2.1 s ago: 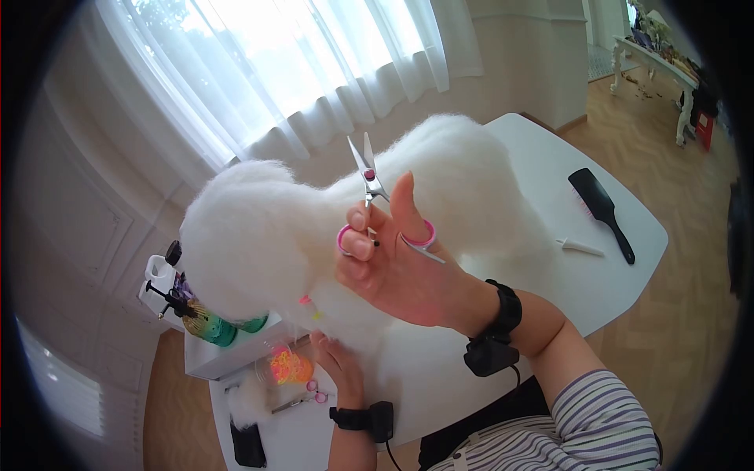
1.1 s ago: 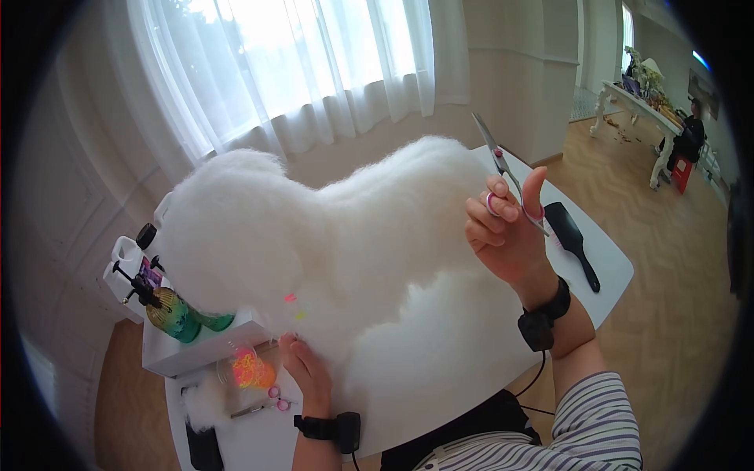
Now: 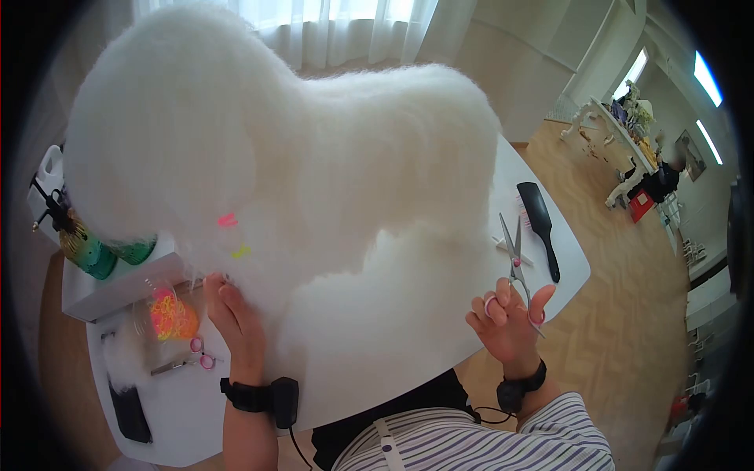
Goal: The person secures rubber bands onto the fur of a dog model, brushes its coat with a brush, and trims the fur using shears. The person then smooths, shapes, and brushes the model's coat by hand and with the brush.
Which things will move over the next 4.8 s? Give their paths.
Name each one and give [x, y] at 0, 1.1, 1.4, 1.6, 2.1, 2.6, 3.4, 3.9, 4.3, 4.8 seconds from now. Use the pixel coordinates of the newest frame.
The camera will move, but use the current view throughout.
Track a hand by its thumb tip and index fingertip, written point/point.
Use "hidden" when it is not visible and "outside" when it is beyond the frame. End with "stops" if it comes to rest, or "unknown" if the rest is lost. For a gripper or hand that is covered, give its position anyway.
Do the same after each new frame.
silver grooming shears with pink finger rings: [516, 263] [538, 173] [541, 124] [508, 113] [399, 121] [441, 244] [388, 297] [422, 267] [405, 295] [367, 329]
left hand: [220, 283]/[232, 295] [219, 286]/[231, 286] [221, 283]/[231, 294] [223, 282]/[232, 289] [227, 281]/[233, 279] [226, 282]/[233, 278] [227, 281]/[232, 271] stops
right hand: [558, 284]/[505, 304] [574, 186]/[551, 191] [589, 142]/[547, 138] [568, 134]/[537, 166] [495, 137]/[419, 207] [515, 308]/[445, 312] [409, 329]/[418, 304] [436, 303]/[446, 283] [426, 324]/[433, 295] [390, 366]/[392, 332]

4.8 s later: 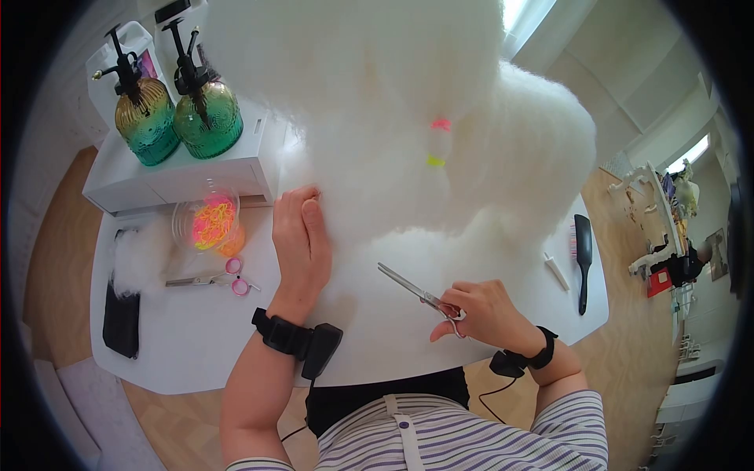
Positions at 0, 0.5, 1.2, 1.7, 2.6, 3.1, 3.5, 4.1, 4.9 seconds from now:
silver grooming shears with pink finger rings: [426, 298] [464, 299] [617, 167] [619, 108] [617, 201] [581, 229] [609, 236] [583, 91] [630, 87]
right hand: [437, 340]/[450, 308] [470, 368]/[461, 330] [655, 210]/[601, 225] [651, 114]/[628, 123] [642, 229]/[618, 235] [600, 241]/[571, 258] [612, 272]/[574, 270] [605, 114]/[568, 145] [653, 142]/[597, 185]

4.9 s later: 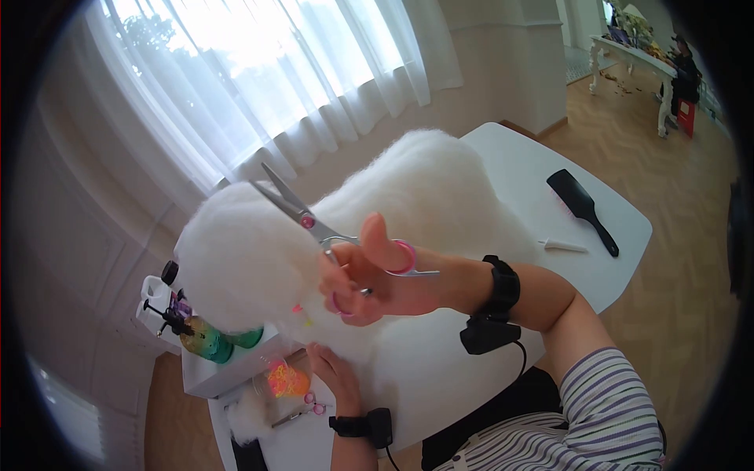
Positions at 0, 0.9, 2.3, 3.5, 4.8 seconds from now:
silver grooming shears with pink finger rings: [310, 223] [411, 377] [430, 365] [406, 405] [296, 417]
left hand: [318, 344]/[326, 347] [314, 344]/[320, 336] [310, 346]/[312, 339] [393, 407]/[398, 400] [282, 420]/[294, 426]
right hand: [369, 213]/[351, 292] [440, 417]/[440, 391] [441, 401]/[440, 378] [453, 404]/[433, 409] [436, 384]/[425, 386]

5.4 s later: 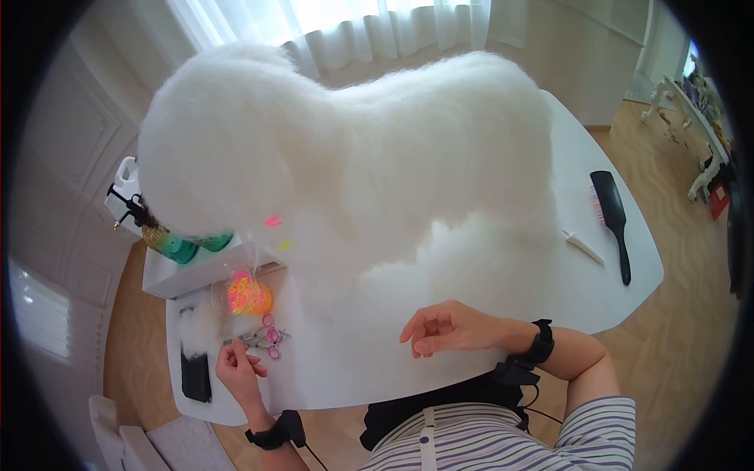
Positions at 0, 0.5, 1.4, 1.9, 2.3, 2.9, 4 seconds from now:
fluffy white dog model: [353, 177] [353, 177] [363, 163] [358, 144] [377, 157] [414, 202] [405, 203]
left hand: [238, 339]/[247, 350] [298, 276]/[271, 250] [319, 249]/[308, 235] [294, 252]/[269, 225] [271, 266]/[244, 230] [311, 273]/[306, 258] [321, 246]/[328, 242]
right hand: [419, 348]/[402, 345] [538, 177]/[550, 145] [488, 189]/[513, 122] [504, 176]/[529, 100] [533, 196]/[535, 122] [532, 220]/[512, 171] [488, 192]/[504, 175]

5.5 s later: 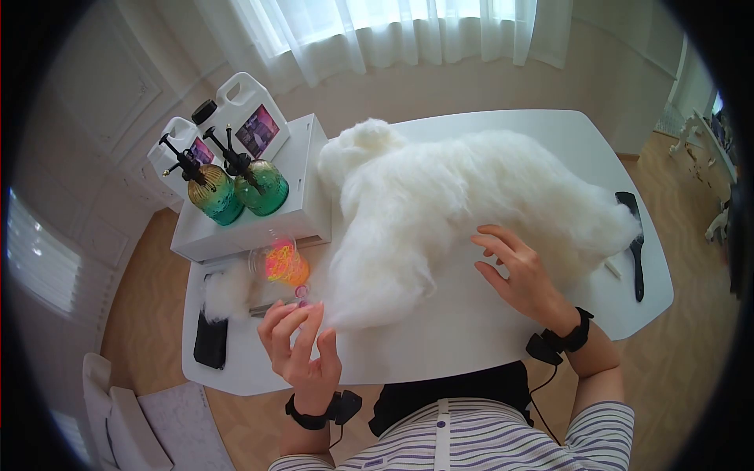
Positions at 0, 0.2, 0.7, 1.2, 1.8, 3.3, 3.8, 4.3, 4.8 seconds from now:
left hand: [330, 325]/[318, 309] [343, 322]/[339, 302] [354, 349]/[315, 320] [338, 355]/[295, 319] [340, 328]/[343, 325] [334, 332]/[335, 322] [320, 338]/[317, 327] [290, 320]/[288, 307] [283, 280]/[283, 266]
right hand: [481, 266]/[479, 243] [483, 265]/[477, 246] [485, 270]/[478, 256] [477, 282]/[466, 264] [410, 339]/[380, 328] [597, 260]/[604, 258] [620, 263]/[635, 251] [519, 281]/[516, 265] [473, 264]/[470, 229]

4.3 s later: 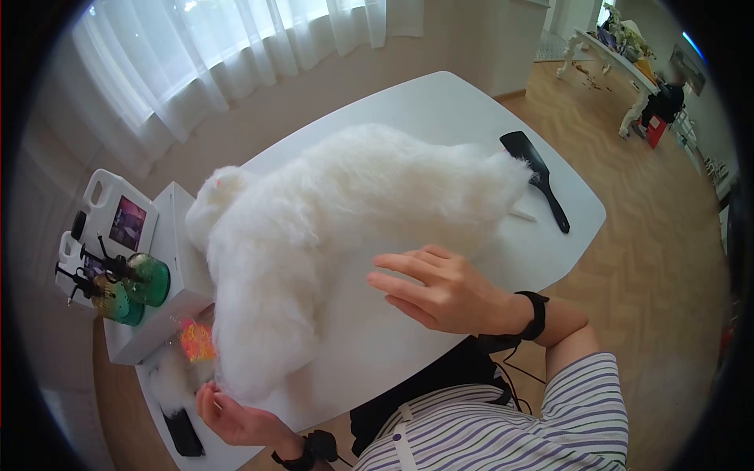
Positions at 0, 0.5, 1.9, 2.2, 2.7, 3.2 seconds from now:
left hand: [214, 398]/[206, 388] [191, 365]/[185, 352] [217, 344]/[222, 331] [215, 336]/[223, 324] [208, 323]/[220, 310] [209, 337]/[224, 322]
right hand: [402, 286]/[386, 274] [360, 276]/[340, 245] [344, 308]/[328, 285] [347, 278]/[351, 274] [367, 287]/[357, 265] [423, 296]/[422, 260]

